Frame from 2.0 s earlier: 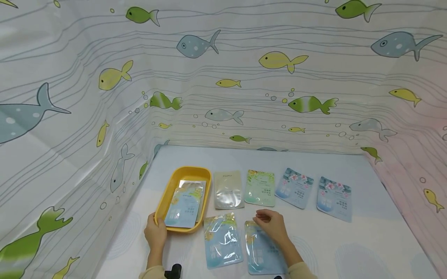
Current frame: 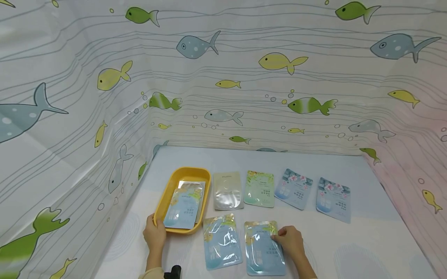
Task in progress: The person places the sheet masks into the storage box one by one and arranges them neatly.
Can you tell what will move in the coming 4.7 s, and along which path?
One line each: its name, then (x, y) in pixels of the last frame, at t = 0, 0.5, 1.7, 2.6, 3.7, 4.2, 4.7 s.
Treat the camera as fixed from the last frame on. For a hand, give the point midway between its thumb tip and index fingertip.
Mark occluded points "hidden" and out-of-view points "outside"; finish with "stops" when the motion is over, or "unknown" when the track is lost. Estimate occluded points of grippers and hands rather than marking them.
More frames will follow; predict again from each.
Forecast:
light blue sheet mask packet with yellow-green top: (264, 248) (265, 248) (258, 226) (241, 211) (221, 204) (207, 200) (196, 200)
right hand: (273, 240) (274, 239) (269, 215) (250, 199) (229, 191) (214, 188) (203, 189)

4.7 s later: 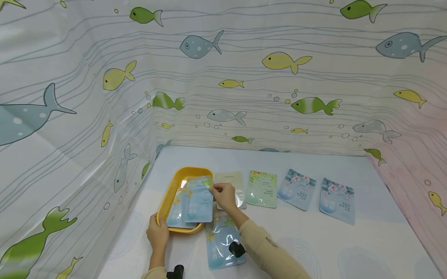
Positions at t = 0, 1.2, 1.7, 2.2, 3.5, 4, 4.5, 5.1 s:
light blue sheet mask packet with yellow-green top: (199, 200) (188, 205) (187, 206) (186, 209) stops
right hand: (206, 189) (194, 201) (197, 201) (194, 200) (220, 215) (229, 221) (229, 224) (231, 227)

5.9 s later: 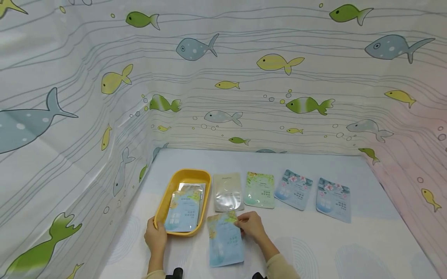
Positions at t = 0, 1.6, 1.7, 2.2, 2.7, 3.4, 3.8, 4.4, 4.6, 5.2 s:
light blue sheet mask packet with yellow-green top: (225, 239) (221, 218) (220, 217) (215, 213) (202, 206) (193, 206) (190, 206) (186, 208) stops
right hand: (232, 224) (228, 203) (228, 202) (223, 198) (211, 192) (202, 193) (198, 194) (194, 197) (194, 200) (194, 201)

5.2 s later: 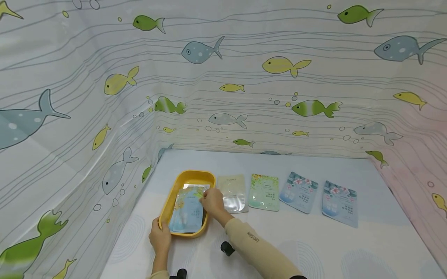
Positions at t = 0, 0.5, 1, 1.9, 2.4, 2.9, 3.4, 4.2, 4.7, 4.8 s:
right hand: (198, 202) (197, 201) (196, 199) (199, 198) (210, 193) (224, 187) (241, 183) (264, 182) (280, 184) (282, 184)

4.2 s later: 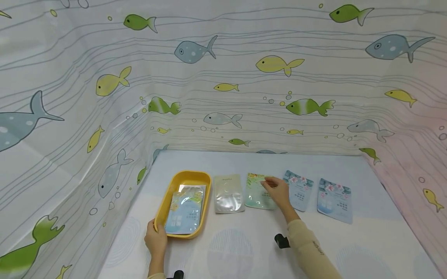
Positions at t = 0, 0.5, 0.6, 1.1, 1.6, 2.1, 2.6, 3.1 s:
right hand: (260, 181) (276, 183) (278, 183) (289, 183) (304, 184) (315, 186) (329, 191) (342, 201)

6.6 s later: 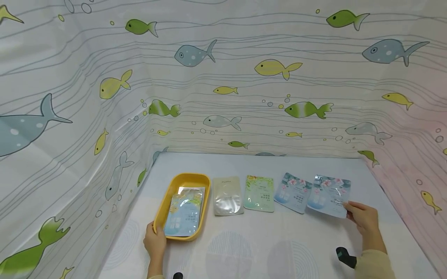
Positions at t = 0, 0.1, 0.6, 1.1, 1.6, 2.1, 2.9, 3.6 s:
blue sheet mask packet with pink flowers: (330, 196) (328, 196) (320, 193) (309, 190) (291, 186) (278, 187) (251, 188) (225, 191)
right hand: (343, 206) (341, 205) (332, 200) (320, 196) (304, 193) (291, 191) (262, 191) (235, 192)

